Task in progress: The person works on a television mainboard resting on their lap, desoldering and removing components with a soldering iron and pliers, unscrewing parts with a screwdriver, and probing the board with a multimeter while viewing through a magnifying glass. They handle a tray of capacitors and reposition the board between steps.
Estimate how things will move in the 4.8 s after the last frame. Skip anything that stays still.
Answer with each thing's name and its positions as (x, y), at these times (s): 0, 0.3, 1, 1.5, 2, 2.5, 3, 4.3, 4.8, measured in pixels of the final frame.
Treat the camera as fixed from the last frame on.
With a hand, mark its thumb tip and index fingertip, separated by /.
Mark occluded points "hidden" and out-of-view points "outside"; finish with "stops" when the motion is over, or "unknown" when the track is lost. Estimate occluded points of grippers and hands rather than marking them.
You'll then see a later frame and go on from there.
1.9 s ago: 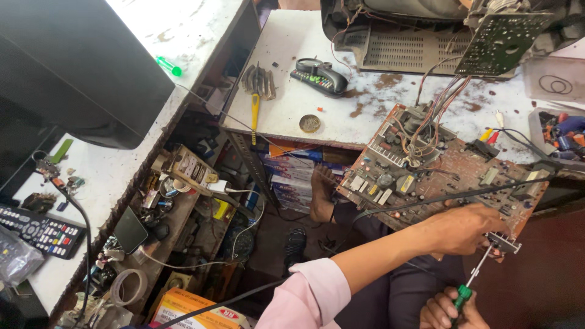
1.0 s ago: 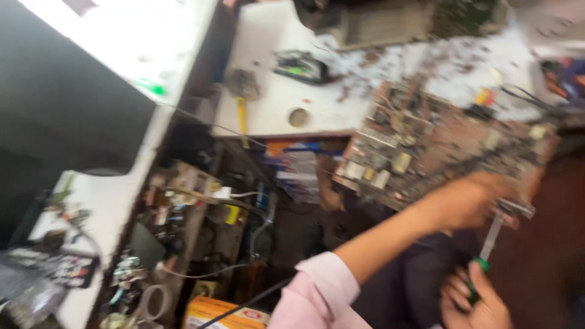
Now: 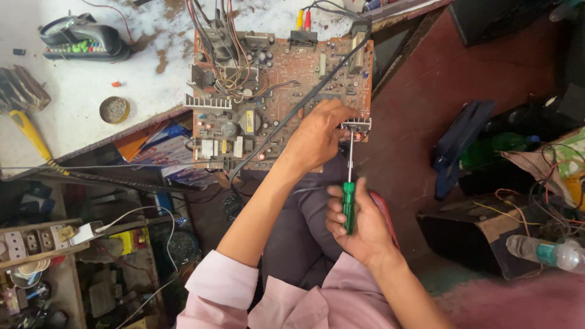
television mainboard: (282, 101) (281, 102) (292, 93) (280, 99) (283, 99) (280, 103) (282, 96) (288, 86) (239, 126)
green-handled screwdriver: (349, 183) (350, 182) (354, 177) (354, 182) (355, 174) (394, 185) (384, 156) (285, 170) (348, 86)
left hand: (342, 133)/(357, 116) (342, 132)/(357, 115) (348, 134)/(363, 114) (343, 132)/(358, 113) (345, 128)/(362, 109) (349, 121)/(360, 102) (381, 82)/(358, 51) (241, 175)/(236, 124) (139, 174)/(127, 160)
right hand: (361, 182)/(337, 194) (359, 184)/(344, 194) (361, 175)/(350, 191) (355, 185)/(355, 179) (363, 176)/(348, 172) (409, 179)/(391, 194) (393, 109)/(375, 97) (281, 131)/(272, 140) (326, 81)/(328, 91)

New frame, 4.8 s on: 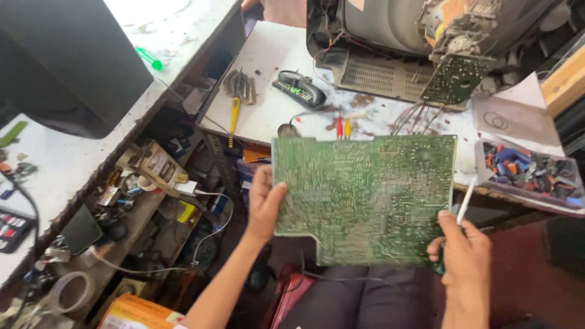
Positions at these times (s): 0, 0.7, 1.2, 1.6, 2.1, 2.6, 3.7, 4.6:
television mainboard: (364, 197) (395, 146) (394, 150) (395, 147) (395, 146) (389, 143) (394, 138) (359, 124)
green-handled screwdriver: (457, 224) (483, 153) (485, 164) (492, 172) (486, 175) (475, 179) (474, 179) (458, 154)
left hand: (284, 183)/(284, 170) (321, 137)/(326, 136) (319, 133)/(325, 134) (308, 146)/(320, 145) (314, 181)/(314, 164) (314, 177)/(311, 158) (323, 159)/(321, 142) (302, 157)/(298, 139)
right hand: (442, 210)/(436, 217) (459, 151)/(466, 153) (460, 157)/(466, 158) (469, 164)/(476, 166) (462, 166)/(471, 169) (452, 168)/(456, 172) (452, 169)/(456, 174) (450, 152)/(449, 150)

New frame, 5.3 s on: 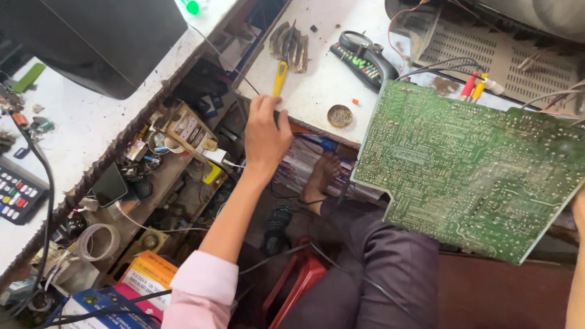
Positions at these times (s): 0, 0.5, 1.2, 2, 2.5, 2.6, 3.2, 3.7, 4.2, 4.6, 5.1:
left hand: (283, 111)/(279, 100) (295, 156)/(295, 151) (306, 207)/(311, 197) (279, 198)/(274, 195) (300, 203)/(297, 195) (308, 207)/(308, 198) (328, 243)/(332, 237) (292, 227)/(294, 220) (293, 217)/(295, 210) (267, 171)/(267, 160) (274, 87)/(269, 83)
right hand: (565, 166)/(561, 170) outside/(570, 273) outside outside outside outside (446, 232)/(449, 226) (426, 207)/(434, 201) (426, 208)/(439, 202) (452, 221)/(471, 214) (499, 280)/(505, 273)

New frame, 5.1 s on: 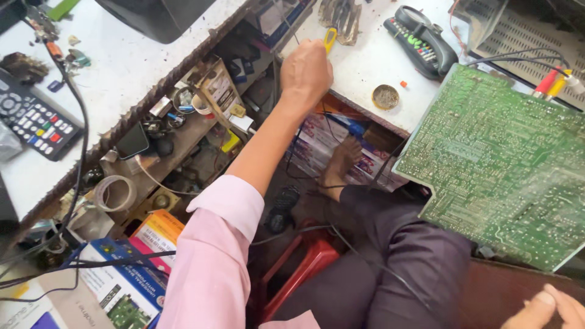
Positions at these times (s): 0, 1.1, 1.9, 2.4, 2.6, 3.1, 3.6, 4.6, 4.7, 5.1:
yellow soldering iron: (329, 40) (327, 45) (417, 167) (409, 148) (409, 148) (407, 143) (410, 146) (484, 196) (507, 224) outside
small round flux tin: (385, 97) (385, 97) (360, 99) (362, 99) (362, 98) (362, 99) (364, 99) (366, 100) (366, 108) (366, 108)
left hand: (326, 59)/(321, 53) (262, 126)/(240, 104) (363, 111)/(353, 86) (364, 110)/(353, 85) (365, 111)/(353, 86) (364, 112)/(353, 87) (364, 112)/(353, 89) (369, 111)/(355, 76) (370, 112)/(353, 76) (358, 125)/(358, 111)
right hand: (536, 290)/(542, 284) (315, 73)/(324, 69) (410, 163)/(417, 150) (398, 138)/(403, 127) (397, 137)/(402, 126) (396, 132)/(400, 122) (398, 134)/(402, 123) (510, 205)/(490, 193) (532, 232)/(505, 223) outside

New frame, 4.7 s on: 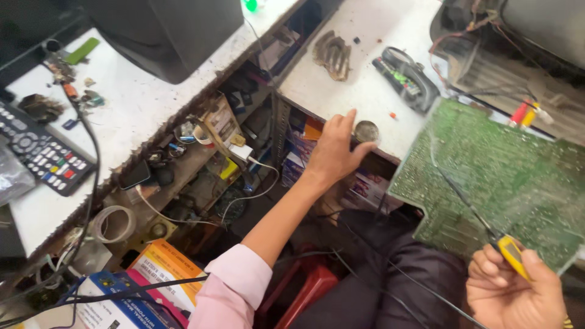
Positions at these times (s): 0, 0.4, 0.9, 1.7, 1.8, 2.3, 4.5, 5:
yellow soldering iron: (508, 249) outside outside outside outside outside hidden outside
black magnifying glass: (411, 75) (411, 75) (411, 75) (411, 75) hidden hidden (420, 66) (377, 183)
left hand: (371, 144)/(354, 111) (362, 156)/(361, 143) (422, 201)/(427, 188) outside outside outside (448, 70)/(440, 64) (392, 223)/(381, 195)
right hand: (533, 256)/(507, 247) outside outside outside outside outside unknown

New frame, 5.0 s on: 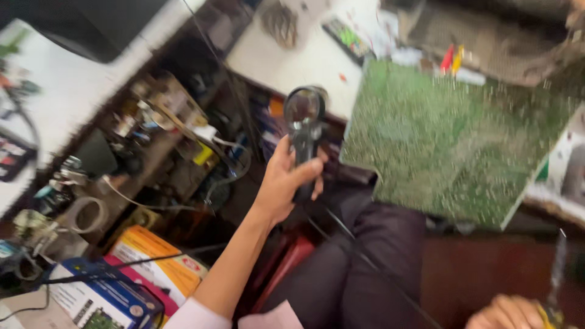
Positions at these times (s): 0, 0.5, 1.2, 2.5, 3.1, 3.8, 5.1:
yellow soldering iron: (550, 306) (508, 271) (419, 218) (415, 208) (414, 207) stops
black magnifying glass: (305, 133) (363, 177) (361, 174) (359, 172) stops
left hand: (316, 166)/(310, 144) (355, 205)/(349, 187) (349, 202)/(344, 183) (346, 200)/(341, 183) stops
right hand: (561, 326)/(537, 319) (536, 294)/(506, 279) (429, 219)/(426, 214) (423, 207)/(420, 199) (423, 208)/(420, 199) (425, 208)/(421, 202) (419, 209)/(416, 201)

